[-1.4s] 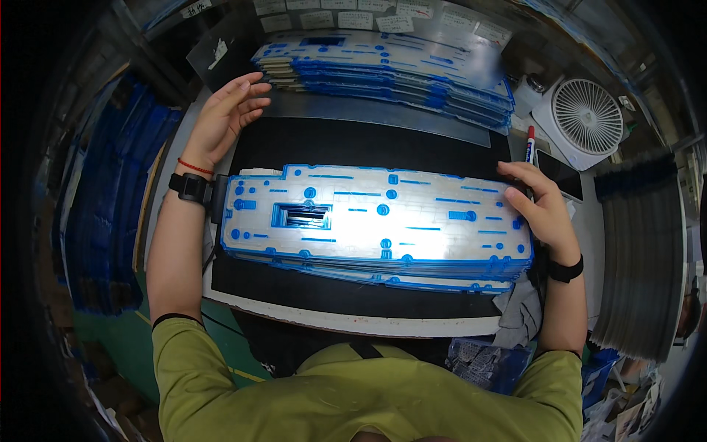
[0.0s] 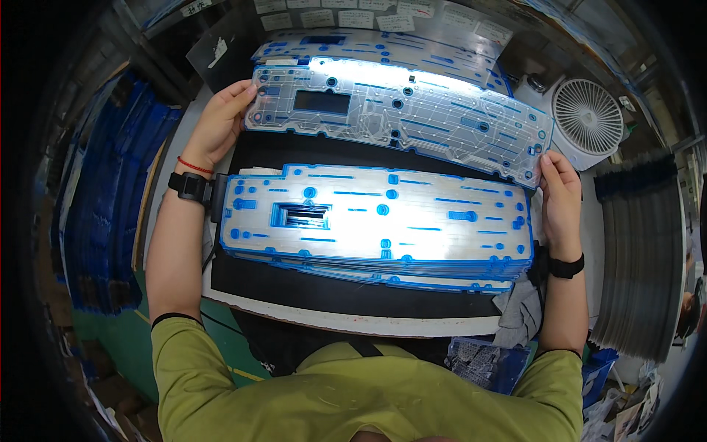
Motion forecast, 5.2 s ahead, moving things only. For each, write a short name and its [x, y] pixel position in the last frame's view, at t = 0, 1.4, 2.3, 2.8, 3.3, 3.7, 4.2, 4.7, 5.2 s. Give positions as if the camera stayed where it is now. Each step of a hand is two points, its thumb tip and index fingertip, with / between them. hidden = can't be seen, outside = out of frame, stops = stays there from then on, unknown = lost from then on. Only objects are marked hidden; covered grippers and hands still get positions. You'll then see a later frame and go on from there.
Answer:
clear keyboard membrane sheet with blue markings: [398, 113] [395, 112] [405, 97] [395, 129] [397, 128] [395, 124] stops
left hand: [252, 87]/[267, 84] [249, 85]/[265, 85] [241, 86]/[254, 81] [247, 93]/[260, 81] [243, 87]/[260, 73] [235, 80]/[259, 72] [241, 83]/[260, 74] [227, 74]/[263, 73] [250, 85]/[262, 78]
right hand: [546, 158]/[536, 153] [549, 160]/[539, 154] [557, 160]/[545, 156] [539, 164]/[545, 134] stops

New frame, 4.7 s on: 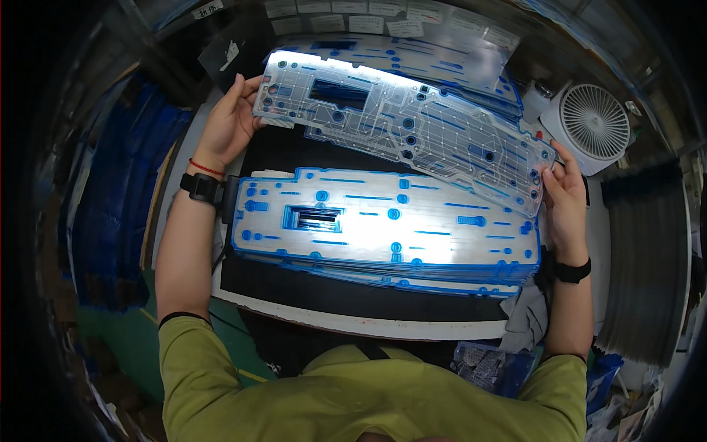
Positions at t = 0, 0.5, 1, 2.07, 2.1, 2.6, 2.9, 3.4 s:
clear keyboard membrane sheet with blue markings: [408, 127] [404, 128] [394, 56] stops
clear keyboard membrane sheet with blue markings: [390, 219] [390, 219] [390, 219] [410, 118] [409, 118] [390, 173] [390, 178] [392, 171]
left hand: [240, 77]/[275, 77] [262, 88]/[274, 81] [249, 80]/[264, 70] [259, 89]/[275, 85] [257, 87]/[274, 84] [312, 177]/[332, 149] [322, 193]/[340, 166] [165, 75]/[175, 66]
right hand: [547, 169]/[548, 141] [551, 169]/[550, 139] [516, 199]/[508, 179] [552, 163]/[543, 158] [553, 162]/[544, 156] [538, 171]/[531, 169] [537, 173]/[530, 169] [543, 169]/[533, 165]

